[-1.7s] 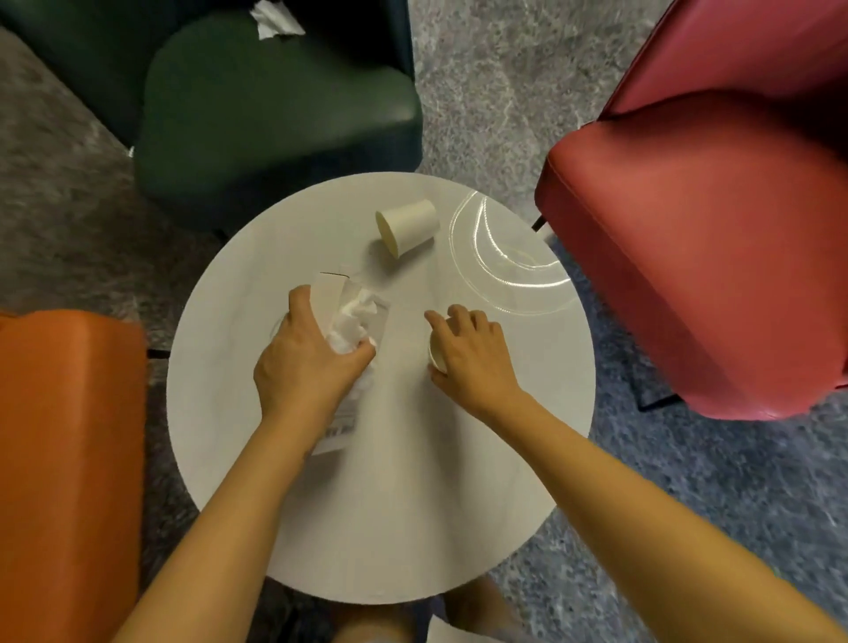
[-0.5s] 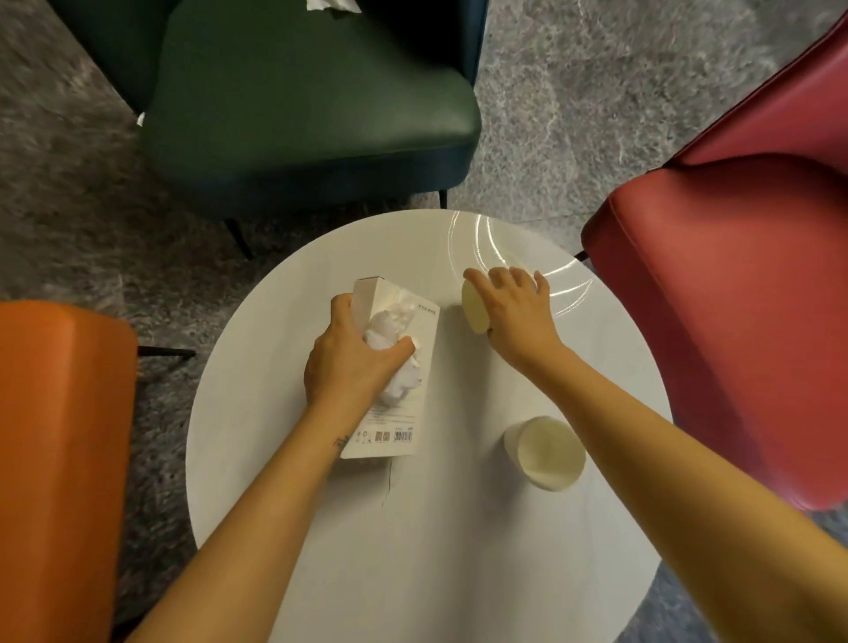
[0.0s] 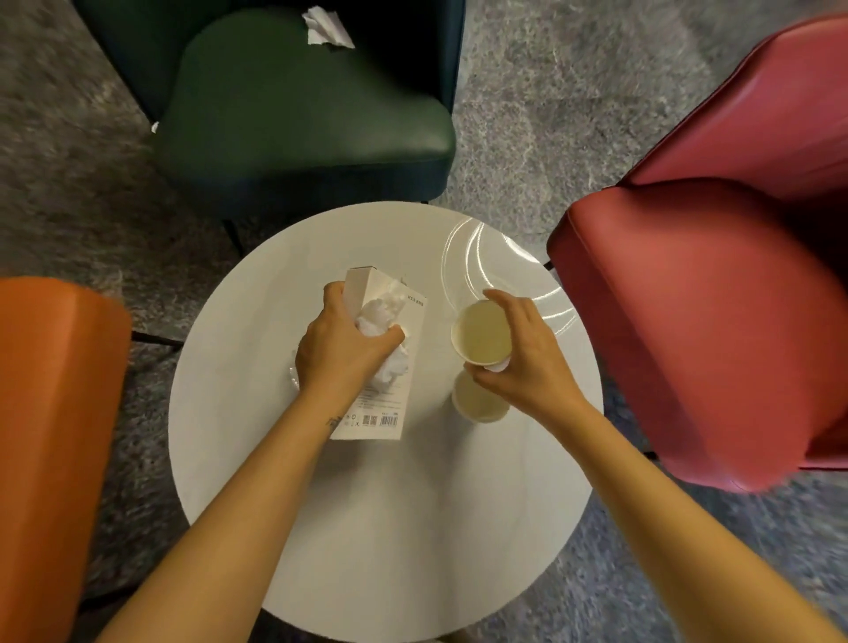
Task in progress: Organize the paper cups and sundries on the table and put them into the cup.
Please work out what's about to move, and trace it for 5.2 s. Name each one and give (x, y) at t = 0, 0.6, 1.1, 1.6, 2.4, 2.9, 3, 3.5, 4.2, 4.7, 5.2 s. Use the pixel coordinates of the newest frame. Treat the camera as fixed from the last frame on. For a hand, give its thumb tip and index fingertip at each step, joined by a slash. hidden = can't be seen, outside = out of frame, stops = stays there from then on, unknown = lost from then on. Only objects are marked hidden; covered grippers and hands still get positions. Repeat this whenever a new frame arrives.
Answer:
white cardboard box: (378, 355) (402, 422) (398, 436) (352, 476) (375, 449) (386, 441) (387, 441) (388, 439) (378, 442) (352, 446) (335, 446)
white paper cup: (480, 399) (480, 399) (480, 399) (480, 399) (480, 399) (480, 399) (480, 399) (480, 399) (463, 402) (413, 417) (390, 436)
white paper cup: (482, 334) (480, 400) (474, 403) (474, 403) (474, 403) (474, 403) (474, 403) (474, 403) (472, 395) (414, 416) (390, 437)
crumpled white tissue wad: (384, 337) (407, 399) (402, 415) (366, 425) (494, 398) (484, 403) (485, 397) (469, 384) (474, 389) (413, 410) (390, 428)
left hand: (399, 323)/(349, 287) (422, 385)/(370, 346) (418, 401)/(366, 360) (385, 419)/(327, 367) (393, 434)/(355, 360) (403, 426)/(367, 356) (404, 425)/(368, 355) (404, 423)/(370, 357) (396, 411)/(363, 327) (371, 401)/(383, 373) (372, 404)/(357, 395)
right hand: (464, 369)/(483, 293) (460, 421)/(485, 363) (445, 449)/(485, 352) (348, 465)/(363, 414) (511, 424)/(508, 394) (512, 443)/(495, 415) (510, 445)/(491, 418) (445, 433)/(453, 384) (461, 437)/(461, 421) (411, 464)/(399, 446) (382, 481)/(371, 463)

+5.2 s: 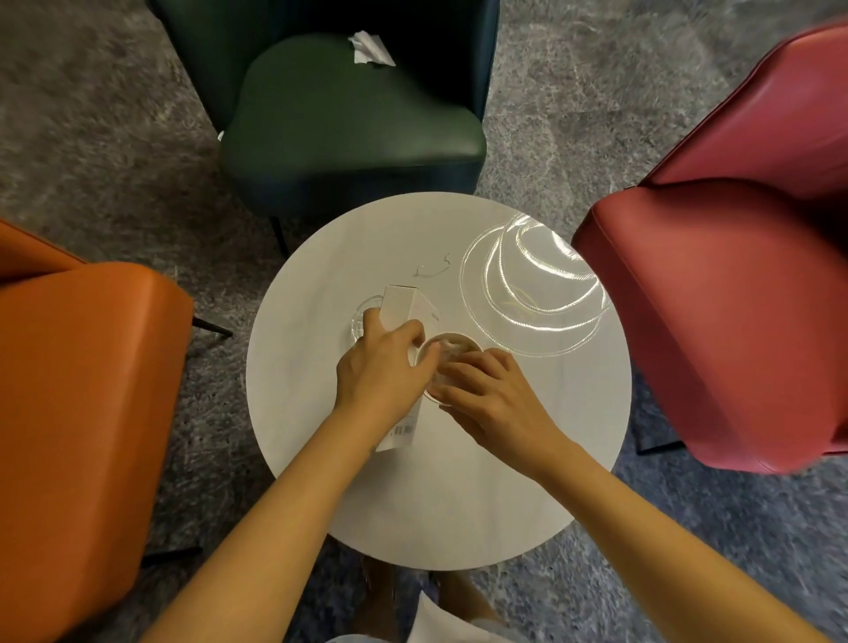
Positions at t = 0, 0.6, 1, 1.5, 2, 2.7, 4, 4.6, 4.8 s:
white cardboard box: (404, 371) (309, 367) (238, 446) (247, 461) (252, 423) (301, 423) (315, 418) (335, 379) (338, 375)
white paper cup: (448, 369) (360, 361) (284, 420) (281, 434) (283, 396) (336, 402) (345, 398) (363, 358) (367, 355)
white paper cup: (449, 366) (361, 355) (286, 416) (284, 432) (286, 396) (336, 401) (347, 398) (363, 360) (367, 356)
crumpled white tissue wad: (449, 358) (364, 356) (291, 416) (289, 430) (290, 397) (338, 401) (349, 398) (365, 363) (369, 360)
clear glass ashtray: (374, 323) (374, 323) (374, 323) (375, 328) (401, 341) (475, 390) stops
thin wire twist tie: hidden hidden hidden hidden hidden (432, 370) (410, 379) (414, 281) (413, 282)
left hand: (437, 334)/(421, 332) (331, 331)/(326, 333) (253, 407)/(243, 405) (263, 430)/(217, 367) (269, 392)/(188, 333) (313, 394)/(261, 329) (324, 388)/(273, 328) (341, 355)/(289, 296) (344, 353)/(295, 294)
right hand: (441, 403)/(434, 387) (405, 397)/(391, 350) (396, 380)/(398, 315) (368, 358)/(377, 291) (393, 374)/(396, 298) (462, 427)/(476, 355) (432, 364)/(430, 360) (445, 275)/(438, 276) (450, 276)/(437, 276)

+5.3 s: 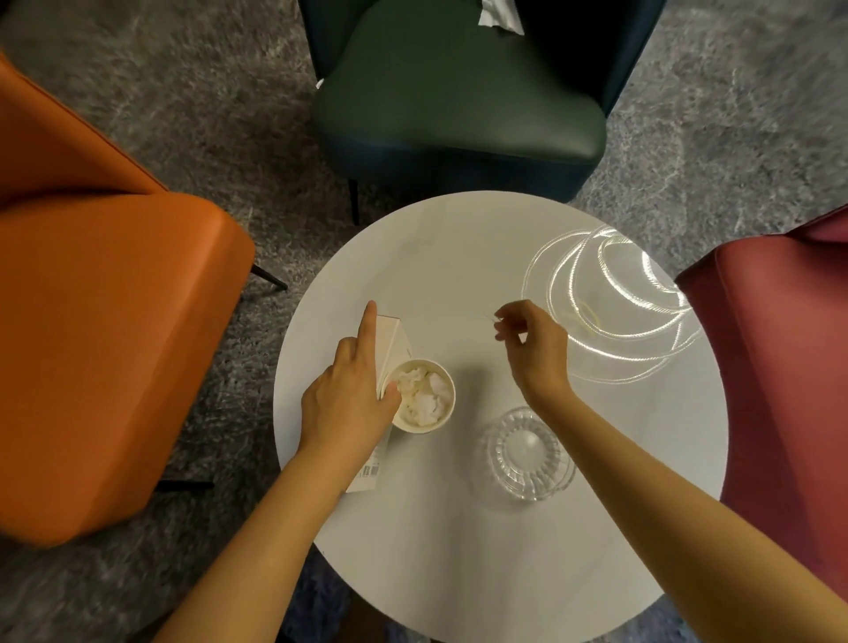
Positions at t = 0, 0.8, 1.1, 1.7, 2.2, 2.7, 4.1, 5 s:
white cardboard box: (382, 402) (363, 417) (377, 423) (373, 428) (268, 394) outside outside outside
white paper cup: (421, 396) (413, 411) (420, 424) (422, 424) (329, 369) outside outside outside
white paper cup: (421, 395) (413, 409) (421, 422) (423, 421) (330, 364) outside outside outside
crumpled white tissue wad: (423, 396) (413, 411) (416, 415) (418, 420) (330, 364) outside outside outside
thin wire twist tie: (472, 326) (446, 396) hidden hidden hidden hidden hidden hidden
small bent wire twist tie: (486, 320) (456, 392) hidden hidden hidden hidden hidden hidden
left hand: (397, 374)/(363, 294) (386, 380)/(356, 292) (406, 381)/(375, 294) (409, 386)/(369, 298) (304, 347)/(245, 244) outside outside outside
right hand: (508, 327)/(497, 316) (494, 414)/(483, 413) (466, 433)/(458, 435) (428, 427)/(427, 394) (431, 389)/(451, 328) outside/(39, 109) outside (484, 2)/outside

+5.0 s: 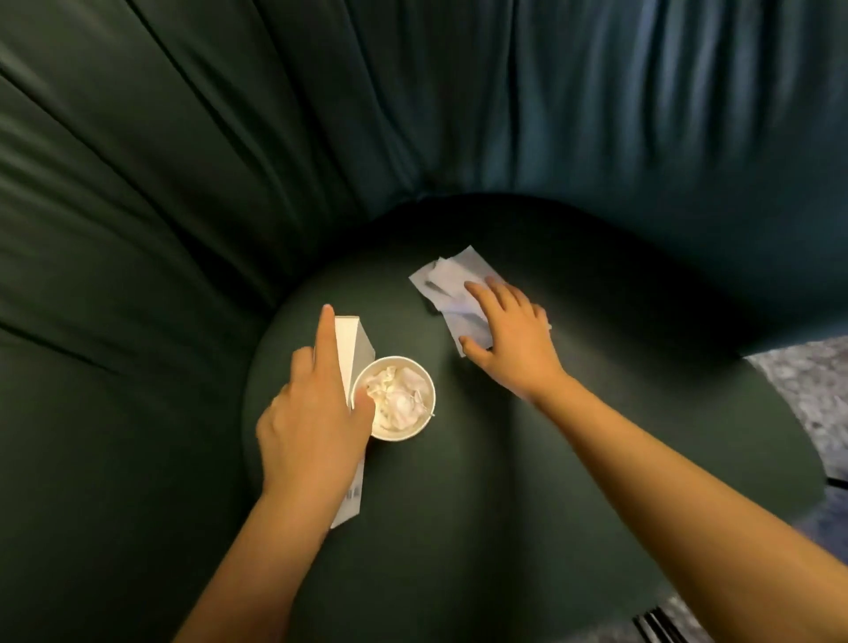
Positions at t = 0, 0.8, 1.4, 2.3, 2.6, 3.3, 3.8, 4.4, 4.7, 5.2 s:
white cardboard box: (350, 418) (259, 452) hidden hidden hidden outside outside outside outside outside
white paper cup: (395, 400) (320, 418) hidden hidden hidden outside outside outside outside outside
white paper cup: (395, 398) (319, 414) hidden hidden hidden outside outside outside outside outside
crumpled white tissue wad: (396, 398) (323, 413) hidden hidden hidden hidden hidden hidden hidden hidden
folded white napkin: (457, 292) (413, 257) hidden hidden hidden outside outside outside outside outside
left hand: (359, 379)/(315, 296) (272, 397)/(183, 285) unknown
right hand: (459, 336)/(468, 282) (453, 323)/(408, 285) unknown

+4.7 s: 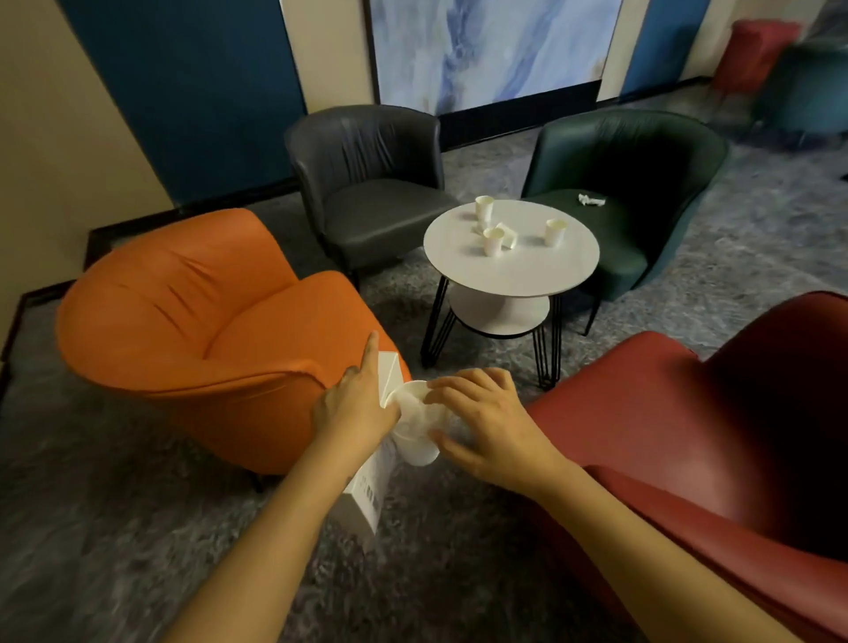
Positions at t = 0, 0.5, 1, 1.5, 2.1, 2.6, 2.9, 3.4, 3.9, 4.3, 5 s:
white cardboard box: (372, 457) (443, 269) (451, 198) (456, 203) (450, 214) (450, 214) (451, 210) (456, 204) (456, 218) (451, 233) (451, 234)
white paper cup: (416, 428) (470, 275) (470, 207) (468, 208) (462, 218) (460, 218) (460, 218) (478, 197) (489, 212) (485, 223) (482, 232)
white paper cup: (416, 411) (471, 267) (471, 203) (468, 208) (462, 218) (460, 218) (460, 218) (479, 197) (490, 212) (486, 222) (483, 232)
folded white napkin: (415, 412) (470, 268) (471, 204) (468, 208) (462, 218) (461, 218) (460, 218) (478, 197) (489, 212) (485, 222) (482, 232)
left hand: (398, 392)/(370, 317) (457, 255)/(451, 206) (463, 194)/(459, 162) (462, 203)/(455, 181) (454, 216)/(448, 196) (457, 216)/(449, 198) (460, 208)/(450, 197) (463, 201)/(459, 189) (452, 209)/(451, 202) (445, 222)/(441, 219) (485, 203)/(473, 185)
right hand: (428, 431)/(426, 404) (497, 245)/(497, 240) (507, 191)/(510, 186) (485, 226)/(496, 213) (475, 237)/(483, 218) (454, 225)/(466, 207) (451, 229)/(463, 213) (467, 205)/(483, 187) (477, 217)/(496, 203) (474, 229)/(492, 212) (473, 239)/(488, 222)

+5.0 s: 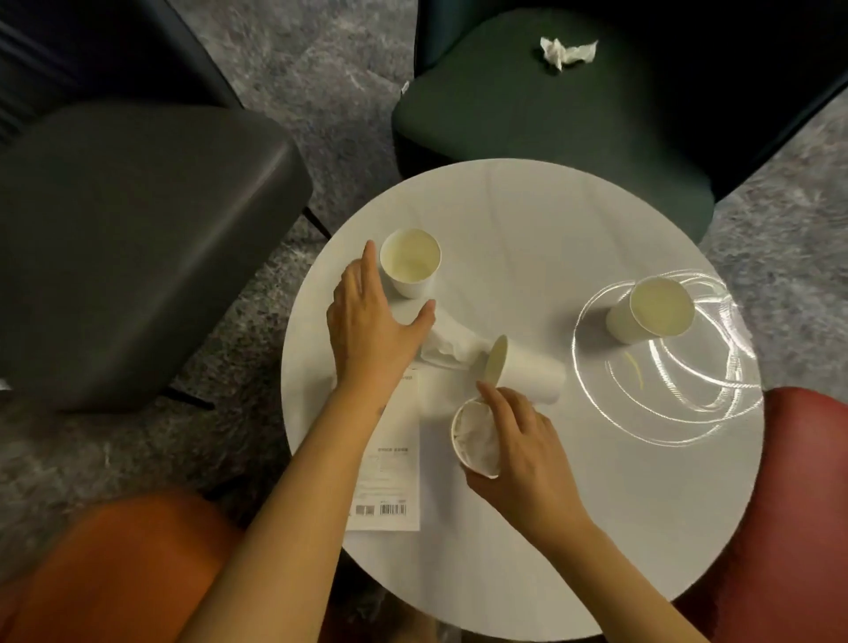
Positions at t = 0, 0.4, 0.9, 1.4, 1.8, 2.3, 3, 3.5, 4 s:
white paper cup: (481, 437) (489, 412) (496, 309) (499, 327) (531, 342) (697, 276) (693, 287) (689, 294) (666, 301)
white paper cup: (482, 437) (490, 411) (499, 309) (509, 327) (541, 341) (702, 271) (695, 285) (690, 292) (668, 299)
folded white napkin: (480, 437) (488, 410) (496, 309) (508, 324) (539, 338) (698, 267) (690, 283) (685, 288) (663, 298)
white paper cup: (477, 439) (483, 424) (490, 322) (482, 334) (511, 345) (662, 292) (670, 299) (669, 303) (655, 307)
white paper cup: (411, 261) (417, 259) (439, 315) (465, 339) (497, 344) (656, 300) (671, 302) (670, 306) (654, 311)
white paper cup: (652, 312) (652, 312) (652, 312) (652, 312) (652, 312) (652, 312) (684, 338) (670, 342) (653, 333)
left hand: (434, 298)/(365, 236) (447, 273)/(384, 207) (469, 348)/(443, 271) (499, 373)/(474, 304) (525, 388)/(502, 312) (697, 328)/(669, 230) (690, 332)/(656, 265) (696, 346)/(655, 266) (670, 342)/(622, 258)
right hand: (462, 473)/(480, 388) (460, 456)/(487, 359) (456, 356)/(502, 246) (456, 352)/(520, 268) (493, 364)/(561, 285) (673, 334)/(742, 285) (653, 322)/(687, 274) (645, 322)/(661, 285) (630, 351)/(671, 308)

